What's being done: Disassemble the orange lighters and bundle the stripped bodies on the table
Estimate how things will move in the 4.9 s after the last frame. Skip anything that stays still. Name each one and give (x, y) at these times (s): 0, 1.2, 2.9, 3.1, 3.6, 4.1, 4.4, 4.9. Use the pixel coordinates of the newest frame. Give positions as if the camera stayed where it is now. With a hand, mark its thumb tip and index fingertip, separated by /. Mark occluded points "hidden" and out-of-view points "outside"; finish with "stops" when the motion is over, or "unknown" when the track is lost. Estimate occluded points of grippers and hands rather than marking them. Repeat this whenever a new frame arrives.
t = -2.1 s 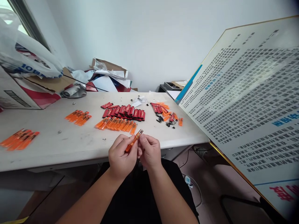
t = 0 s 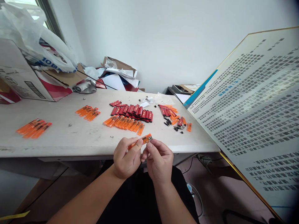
orange lighter: (142, 141) (142, 145) (144, 143) (146, 145) (148, 145) (149, 146) (141, 142) (84, 124)
left hand: (138, 144)/(144, 141) (139, 151)/(143, 146) unknown
right hand: (148, 143)/(148, 141) (148, 142)/(148, 141) (148, 141)/(145, 144) (149, 143)/(147, 146) (150, 143)/(149, 146) (151, 144)/(149, 147) (146, 141)/(141, 142) (163, 134)/(162, 135)

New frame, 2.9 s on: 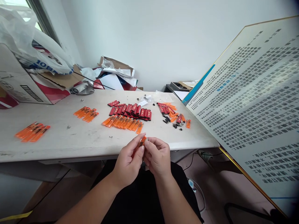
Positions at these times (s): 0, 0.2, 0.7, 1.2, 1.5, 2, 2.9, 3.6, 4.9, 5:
orange lighter: (142, 142) (144, 144) (145, 144) (146, 144) (139, 140) (82, 125) (95, 115) hidden (94, 118) (94, 118)
right hand: (146, 139)/(144, 142) (147, 141)/(145, 144) (149, 142)/(147, 144) (149, 142)/(148, 145) (144, 140)/(140, 141) (162, 132)/(161, 133) (160, 135)/(158, 135) stops

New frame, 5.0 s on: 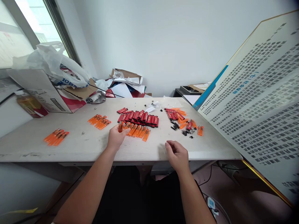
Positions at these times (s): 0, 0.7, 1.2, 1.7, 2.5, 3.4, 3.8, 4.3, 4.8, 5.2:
orange lighter: (120, 128) (115, 131) (114, 130) (135, 132) (211, 143) (213, 141) stops
orange lighter: (118, 128) (118, 128) (118, 128) (118, 128) (118, 128) (118, 128) (118, 128) (117, 126) (105, 122) (106, 125)
left hand: (128, 129)/(125, 128) (121, 130)/(122, 128) (117, 132)/(116, 131) (140, 135)/(134, 132) (163, 144)/(160, 139) (135, 146)/(136, 144) (111, 129)/(111, 127) (116, 130)/(116, 127) (113, 123)/(108, 126) (113, 121)/(107, 129)
right hand: (167, 144)/(165, 144) (167, 144)/(165, 144) (166, 144)/(165, 144) (165, 143)/(164, 144) (211, 146)/(210, 146) (192, 156)/(189, 154) (174, 149)/(173, 148) (175, 146)/(174, 147) stops

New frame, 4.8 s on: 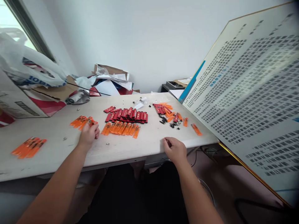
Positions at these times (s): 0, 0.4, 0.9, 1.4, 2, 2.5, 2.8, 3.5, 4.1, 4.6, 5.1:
orange lighter: (91, 124) (91, 126) (90, 127) (91, 127) (90, 127) (90, 127) (103, 130) (135, 142) (136, 144) (136, 144) (133, 139)
left hand: (100, 124)/(95, 127) (100, 122)/(93, 131) (98, 122)/(96, 130) (98, 123)/(94, 132) (99, 126)/(94, 131) (98, 130)/(95, 126) (108, 128)/(109, 127) (135, 147)/(136, 134) (136, 151)/(137, 136) (136, 151)/(137, 137) (136, 152)/(135, 136)
right hand: (165, 139)/(163, 140) (165, 140)/(163, 141) (164, 140)/(164, 142) (164, 140)/(164, 140) (164, 140)/(165, 140) (165, 140)/(165, 140) (155, 139)/(155, 139) (138, 142)/(136, 152) (139, 143)/(137, 153) (139, 144)/(137, 154) (133, 145)/(132, 142)

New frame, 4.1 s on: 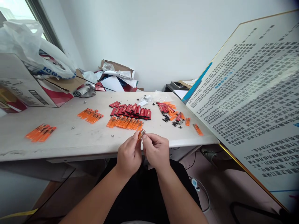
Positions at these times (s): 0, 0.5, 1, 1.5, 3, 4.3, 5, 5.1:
orange lighter: (141, 135) (140, 136) (138, 131) (138, 139) (135, 136) (127, 131) (124, 133) (122, 134)
left hand: (140, 142)/(142, 128) (140, 142)/(143, 129) (140, 143)/(140, 128) (137, 131)/(144, 133) (130, 130)/(138, 132) (124, 122)/(131, 128) (121, 126)/(130, 127) (120, 128)/(124, 127)
right hand: (144, 135)/(141, 144) (144, 135)/(141, 145) (138, 136)/(137, 134) (137, 140)/(137, 143) (134, 137)/(136, 135) (146, 133)/(147, 132) (149, 132)/(149, 133) (149, 133)/(149, 133)

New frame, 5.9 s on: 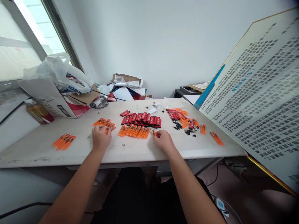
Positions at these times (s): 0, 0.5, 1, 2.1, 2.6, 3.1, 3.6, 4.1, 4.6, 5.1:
orange lighter: (156, 134) (146, 139) (135, 136) (113, 131) stops
orange lighter: (146, 134) (146, 134) (146, 134) (147, 132) (150, 131) (140, 139) (129, 138) (129, 137) (129, 136) (121, 135)
left hand: (113, 130)/(111, 131) (148, 136)/(151, 137) (135, 130)/(138, 138) (114, 132)/(113, 130) (115, 129)/(109, 128) (142, 137)/(144, 139) (127, 130)/(131, 141) (128, 130)/(130, 139) (127, 130)/(131, 138) (119, 127)/(124, 134)
right hand: (154, 136)/(154, 136) (147, 144)/(146, 142) (154, 141)/(153, 144) (147, 133)/(148, 133) (149, 135)/(150, 133) (142, 146)/(141, 145) (150, 140)/(149, 144) (150, 141)/(149, 145) (149, 141)/(148, 144) (143, 133)/(144, 136)

